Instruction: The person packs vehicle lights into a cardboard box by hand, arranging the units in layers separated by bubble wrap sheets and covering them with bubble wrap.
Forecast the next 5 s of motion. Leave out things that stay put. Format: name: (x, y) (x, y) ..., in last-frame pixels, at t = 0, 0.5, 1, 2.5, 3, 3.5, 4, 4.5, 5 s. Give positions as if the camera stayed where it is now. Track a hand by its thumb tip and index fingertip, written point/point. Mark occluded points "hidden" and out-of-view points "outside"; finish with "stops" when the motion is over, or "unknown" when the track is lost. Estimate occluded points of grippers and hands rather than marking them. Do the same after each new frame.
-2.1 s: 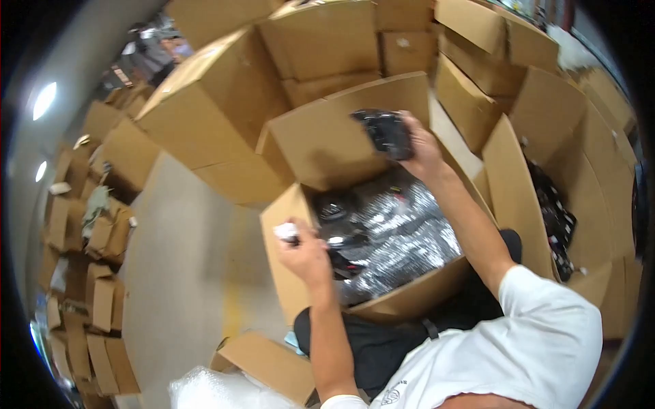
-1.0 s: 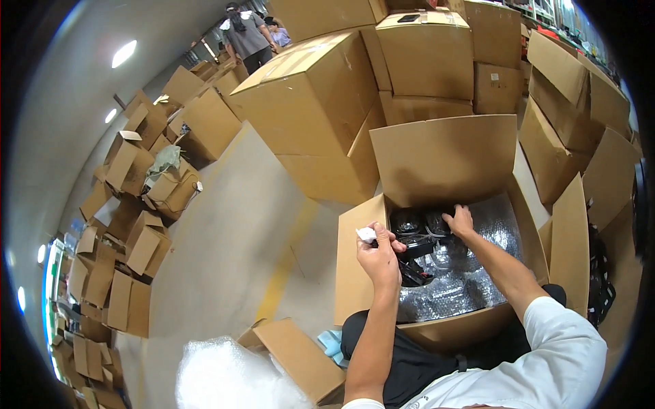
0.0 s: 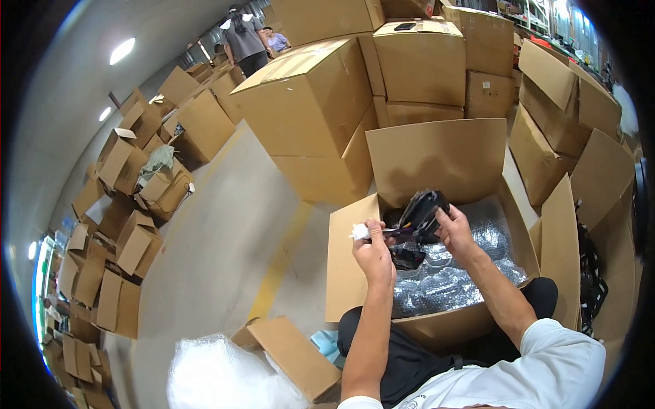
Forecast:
black plastic-wrapped vehicle light: (425, 214) (449, 205) (437, 224) (459, 217) stops
black plastic-wrapped vehicle light: (406, 255) (424, 294) (424, 279) (418, 269) (414, 266) (422, 239) (427, 216) (484, 208) (492, 212)
left hand: (366, 221)/(370, 221) (413, 218)/(433, 230) (420, 225)/(413, 218) (399, 223)/(388, 222) (400, 220)/(394, 220) (423, 231)/(417, 225) (463, 274)/(461, 247) (475, 273)/(474, 250) (462, 277)/(462, 260)
right hand: (438, 209)/(430, 206) (465, 195)/(452, 186) (443, 212)/(435, 211) (468, 206)/(467, 209) (463, 208)/(472, 214) (419, 228)/(406, 249) (435, 217)/(428, 217) (499, 199)/(505, 206) (491, 209)/(499, 214)

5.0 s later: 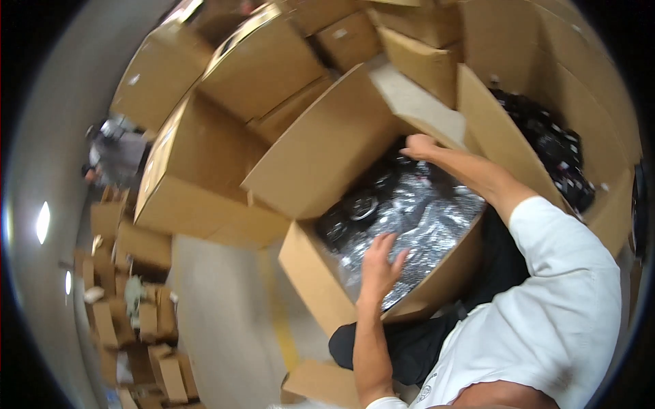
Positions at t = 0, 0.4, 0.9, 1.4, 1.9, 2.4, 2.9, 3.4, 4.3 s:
black plastic-wrapped vehicle light: hidden hidden hidden hidden hidden hidden hidden (444, 248) (376, 218)
black plastic-wrapped vehicle light: hidden hidden hidden hidden hidden hidden hidden (432, 275) (363, 273)
black plastic-wrapped vehicle light: hidden hidden hidden hidden hidden hidden hidden (422, 289) (369, 292)
left hand: (409, 249)/(398, 234) (426, 286)/(420, 270) (430, 285)/(425, 276) (436, 284)/(422, 274) (435, 285)/(420, 274) (444, 279)/(432, 266) (464, 224)/(447, 200) (432, 230)/(428, 217) (353, 249)/(348, 231)
right hand: (404, 152)/(416, 149) (497, 77)/(498, 84) (549, 170)/(555, 166) (576, 194)/(577, 192) (573, 204)/(575, 202) (497, 142)/(499, 139) unknown

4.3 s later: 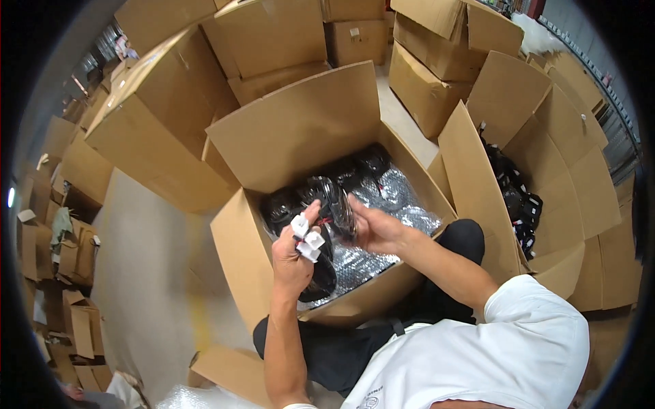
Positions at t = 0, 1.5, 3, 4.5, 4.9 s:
black plastic-wrapped vehicle light: (336, 209) (302, 245) stops
black plastic-wrapped vehicle light: (318, 258) (337, 219) (363, 216) stops
black plastic-wrapped vehicle light: (316, 281) (281, 286) (367, 208) (379, 205) (379, 205)
left hand: (311, 230)/(312, 210) (250, 229)/(254, 224) (317, 229)/(299, 208) (372, 298)/(362, 286) (373, 295)/(362, 283)
right hand: (351, 198)/(329, 222) (335, 211)/(337, 197) (367, 200)/(368, 197) (505, 237)/(505, 233) (503, 245)/(504, 238)

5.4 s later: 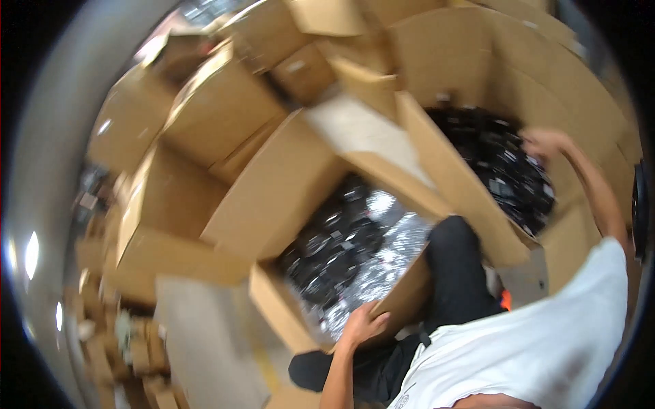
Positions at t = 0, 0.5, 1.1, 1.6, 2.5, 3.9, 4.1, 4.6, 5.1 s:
black plastic-wrapped vehicle light: (527, 179) (447, 167) (355, 276) (328, 269) (376, 200) (375, 210) stops
black plastic-wrapped vehicle light: hidden (390, 157) (338, 307) (305, 276) (301, 312) (276, 297) (272, 284) (295, 251) (339, 318)
black plastic-wrapped vehicle light: hidden (373, 137) (331, 279) (299, 265) (296, 295) (259, 298) (261, 299) (277, 332) (274, 332)
left hand: (388, 315)/(381, 303) (374, 239)/(339, 210) (313, 274)/(311, 267) (301, 274)/(298, 271) (255, 292)/(266, 284) (262, 301)/(260, 306) (274, 293)/(264, 308) (231, 307)/(238, 319) (212, 328)/(241, 329)
right hand: (528, 151)/(526, 147) (421, 149)/(416, 137) (299, 292)/(277, 276) (338, 246)/(334, 264) (368, 201)/(372, 180) (288, 273)/(295, 286) (277, 263)/(286, 257) (305, 262)/(302, 238) (345, 323)/(348, 302)

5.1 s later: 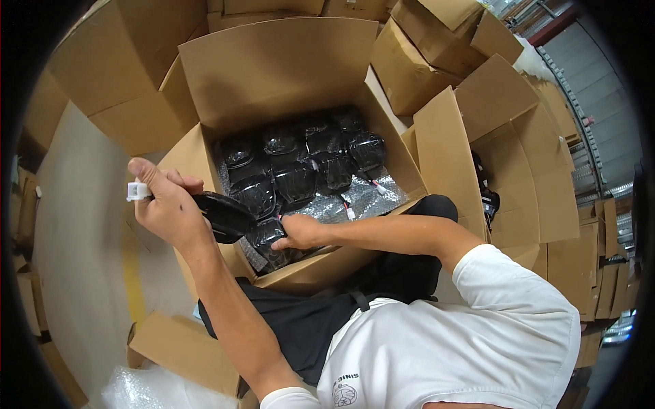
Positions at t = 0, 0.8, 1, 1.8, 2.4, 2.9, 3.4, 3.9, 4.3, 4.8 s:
black plastic-wrapped vehicle light: (221, 217) (337, 176) (310, 222) (315, 219) stops
black plastic-wrapped vehicle light: hidden hidden hidden hidden hidden (476, 218) (493, 165) (433, 149) (355, 137) (356, 204)
black plastic-wrapped vehicle light: hidden hidden hidden hidden (484, 209) (470, 203) (484, 140) (371, 148) (308, 161) (292, 159)
left hand: (134, 160)/(174, 189) (255, 134)/(229, 125) (272, 148)/(257, 144) (348, 253)/(336, 244) (354, 253)/(335, 246) (340, 254)/(328, 248) (380, 187)/(379, 180) (311, 160)/(328, 142) (278, 160)/(288, 163) (258, 165)/(275, 163)
right hand: (275, 249)/(285, 226) (342, 188)/(330, 163) (320, 229)/(328, 214) (481, 161)/(484, 163) (477, 237)/(479, 238) (487, 217)/(487, 218) (501, 158)/(491, 159) (384, 185)/(401, 109) (358, 157)/(359, 132) (359, 190)/(353, 197)

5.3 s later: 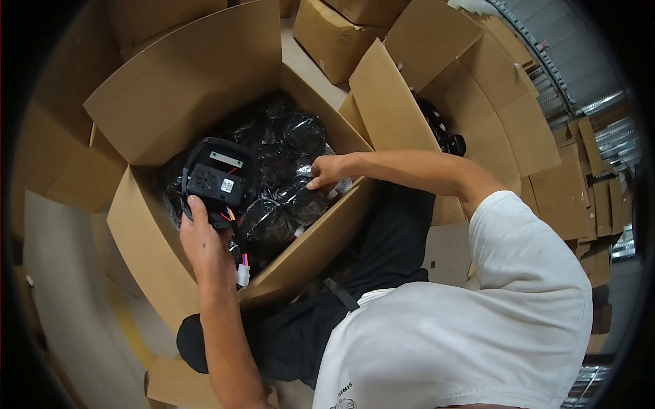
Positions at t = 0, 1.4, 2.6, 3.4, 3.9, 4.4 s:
black plastic-wrapped vehicle light: (219, 179) (332, 182) (339, 172) (331, 172) stops
left hand: (191, 194)/(208, 186) (306, 226)/(300, 213) (306, 225)/(305, 221) (309, 223)/(302, 213) (261, 216)/(251, 199) outside
right hand: (309, 189)/(316, 183) (312, 166)/(321, 165) (336, 186)/(314, 161) (313, 207)/(290, 189) (310, 203)/(290, 188) (308, 187)/(294, 173)

